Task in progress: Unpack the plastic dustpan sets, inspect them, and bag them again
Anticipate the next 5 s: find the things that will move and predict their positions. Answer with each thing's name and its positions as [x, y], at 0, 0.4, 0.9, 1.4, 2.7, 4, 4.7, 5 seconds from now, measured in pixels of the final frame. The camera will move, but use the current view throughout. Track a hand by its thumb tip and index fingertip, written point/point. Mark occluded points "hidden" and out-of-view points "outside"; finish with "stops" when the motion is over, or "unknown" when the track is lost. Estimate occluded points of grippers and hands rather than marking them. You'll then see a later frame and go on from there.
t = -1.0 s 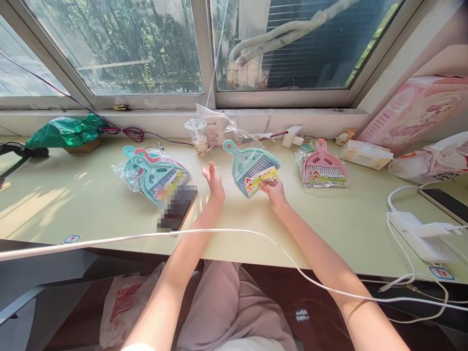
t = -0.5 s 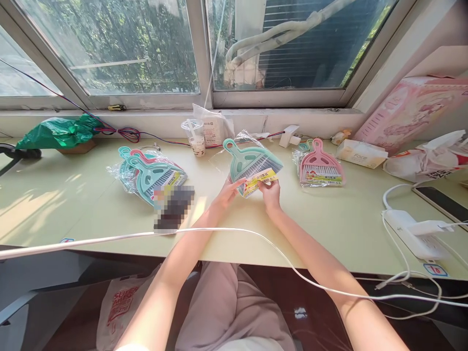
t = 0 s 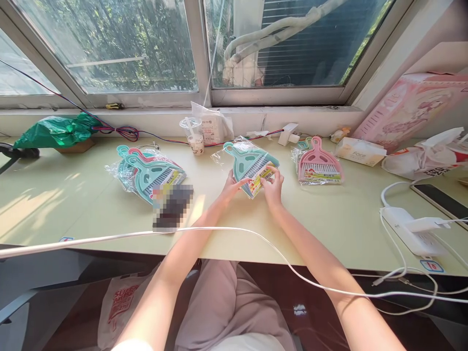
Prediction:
clear plastic bag: [240, 154] [241, 159] [240, 160] [242, 162] [252, 161] [251, 165] stops
left hand: [249, 178]/[244, 169] [255, 186]/[245, 169] [249, 182]/[239, 167] [246, 178]/[238, 166] [255, 184]/[251, 170] [243, 184]/[241, 176] [243, 182]/[242, 178] [247, 185]/[246, 173]
right hand: [262, 179]/[267, 166] [259, 177]/[261, 168] [259, 178]/[268, 175] [254, 184]/[257, 184] [260, 174]/[264, 176] stops

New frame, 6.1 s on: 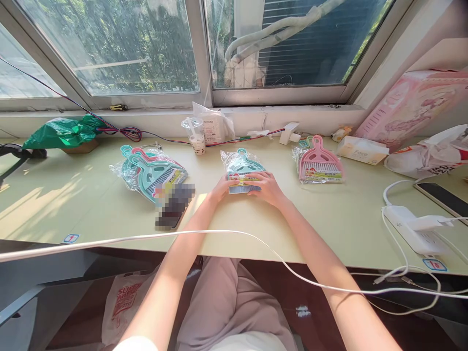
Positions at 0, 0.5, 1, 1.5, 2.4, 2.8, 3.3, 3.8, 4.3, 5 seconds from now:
teal dustpan and brush set: [244, 174] [245, 174] [246, 176] [244, 172] [241, 168] [243, 169] [244, 169] [244, 170] [243, 174] [207, 152]
clear plastic bag: [242, 170] [244, 173] [246, 175] [244, 171] [241, 168] [243, 169] [244, 169] [244, 170] [243, 174] [208, 147]
left hand: [242, 182]/[242, 175] [243, 179]/[249, 178] [243, 180]/[248, 177] [246, 186]/[251, 181] [236, 183]/[229, 160] [235, 183]/[234, 175] [230, 172]/[231, 174] [231, 176]/[227, 179] [233, 182]/[226, 171] [211, 173]/[208, 169]
right hand: [247, 193]/[242, 184] [250, 185]/[246, 180] [251, 188]/[246, 180] [257, 182]/[248, 180] [261, 183]/[248, 176] [259, 185]/[247, 177] [253, 183]/[255, 165] [255, 177]/[252, 179] [258, 181]/[265, 169] [260, 173]/[259, 162]

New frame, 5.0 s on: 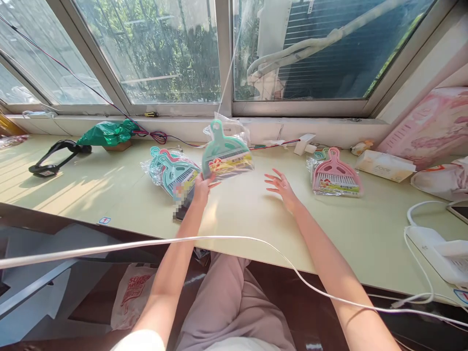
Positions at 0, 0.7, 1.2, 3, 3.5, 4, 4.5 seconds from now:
teal dustpan and brush set: [224, 154] [175, 177] [139, 194] stops
clear plastic bag: [226, 150] [176, 176] [138, 194] stops
pink dustpan: [336, 175] [339, 174] [345, 170] [256, 171] [262, 167] [259, 174] [297, 163]
pink hand brush: [336, 174] [339, 171] [345, 168] [255, 169] [261, 165] [258, 172] [296, 161]
yellow printed label sleeve: [339, 188] [346, 187] [350, 183] [263, 175] [268, 174] [266, 177] [302, 168]
clear plastic bag: [336, 178] [338, 176] [344, 172] [258, 173] [264, 167] [258, 167] [255, 157]
right hand: [273, 177]/[273, 167] [309, 184]/[319, 170] [331, 180]/[333, 172] [268, 182]/[267, 183] [275, 177]/[280, 178] [272, 179]/[274, 177] [306, 171]/[308, 172]

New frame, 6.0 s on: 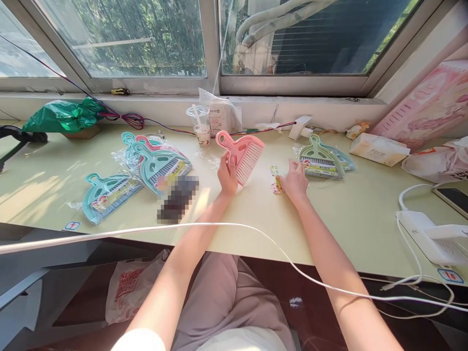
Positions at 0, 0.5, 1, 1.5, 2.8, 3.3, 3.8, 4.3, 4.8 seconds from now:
pink dustpan: [243, 158] [266, 169] [268, 172] [231, 157] [234, 175] [243, 181] [261, 191] [261, 193] [255, 189]
pink hand brush: [242, 157] [269, 167] [264, 174] [283, 169] [279, 191] [257, 184] [260, 189] [260, 191] [256, 187]
left hand: [232, 158]/[231, 152] [265, 176]/[265, 165] [261, 167]/[265, 161] [216, 148]/[219, 148] [225, 159]/[223, 162] [243, 164]/[243, 168] [261, 176]/[254, 176] [263, 179]/[261, 180] [252, 178]/[253, 175]
right hand: [275, 172]/[282, 163] [264, 173]/[267, 173] [263, 171]/[266, 173] [282, 163]/[280, 169] [283, 180]/[282, 177] [265, 172]/[265, 172] [260, 174]/[261, 168] [259, 175]/[261, 173] [274, 169]/[271, 170]

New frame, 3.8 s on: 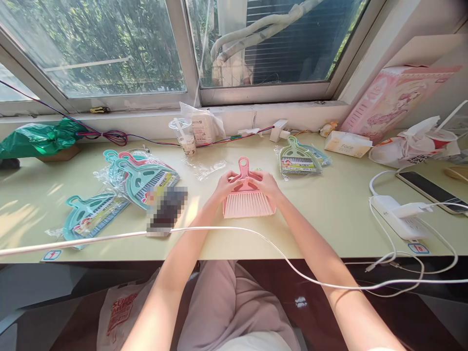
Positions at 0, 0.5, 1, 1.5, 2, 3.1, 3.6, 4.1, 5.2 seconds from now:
pink dustpan: [248, 194] [248, 196] [243, 193] [229, 172] [231, 173] [241, 175] [241, 173] [239, 173] [251, 169]
pink hand brush: [247, 192] [247, 194] [243, 191] [227, 171] [230, 172] [238, 173] [238, 171] [236, 170] [248, 169]
yellow printed label sleeve: hidden hidden [263, 177] [260, 181] [253, 175] [251, 177] [250, 177] [248, 174] [261, 171]
clear plastic bag: [211, 170] [211, 170] [211, 170] [211, 170] [211, 170] [211, 170] [211, 170] [211, 170] [205, 181]
left hand: [246, 180]/[240, 180] [248, 182]/[247, 184] [238, 183]/[239, 180] [221, 173]/[220, 164] [230, 174]/[227, 166] [243, 183]/[237, 167] [242, 184]/[233, 166] unknown
right hand: [245, 178]/[246, 172] [245, 179]/[246, 177] [259, 171]/[256, 173] [258, 180]/[258, 167] [255, 168]/[253, 170] [256, 170]/[261, 178] [256, 170]/[263, 173] [250, 177]/[253, 172] [264, 172]/[268, 167]

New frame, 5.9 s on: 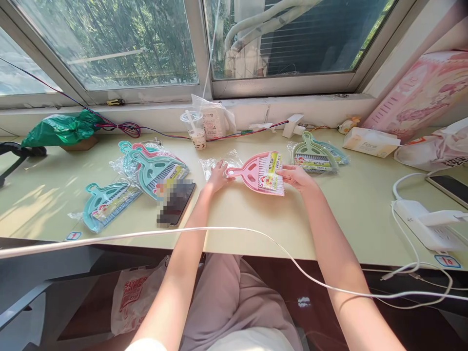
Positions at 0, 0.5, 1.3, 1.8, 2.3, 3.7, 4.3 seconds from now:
pink dustpan: [260, 173] [265, 173] [252, 169] [255, 163] [255, 164] [255, 158] [255, 157]
pink hand brush: [257, 173] [262, 173] [249, 168] [252, 162] [252, 163] [253, 155] [253, 155]
yellow printed label sleeve: [272, 172] [277, 171] [261, 169] [262, 166] [261, 166] [263, 165] [262, 169]
clear plastic bag: [221, 165] [215, 164] [216, 151] [227, 156] [226, 161] [244, 148] [249, 147]
left hand: [235, 180]/[232, 167] [216, 175]/[218, 172] [220, 164]/[222, 165] [219, 162]/[219, 154] [214, 164]/[215, 159] [247, 163]/[250, 158] [255, 172]/[249, 158]
right hand: [275, 173]/[278, 166] [279, 173]/[283, 168] [264, 170]/[267, 164] [264, 169]/[265, 163] [264, 169]/[262, 161] [264, 170]/[268, 167] [268, 170]/[268, 168]

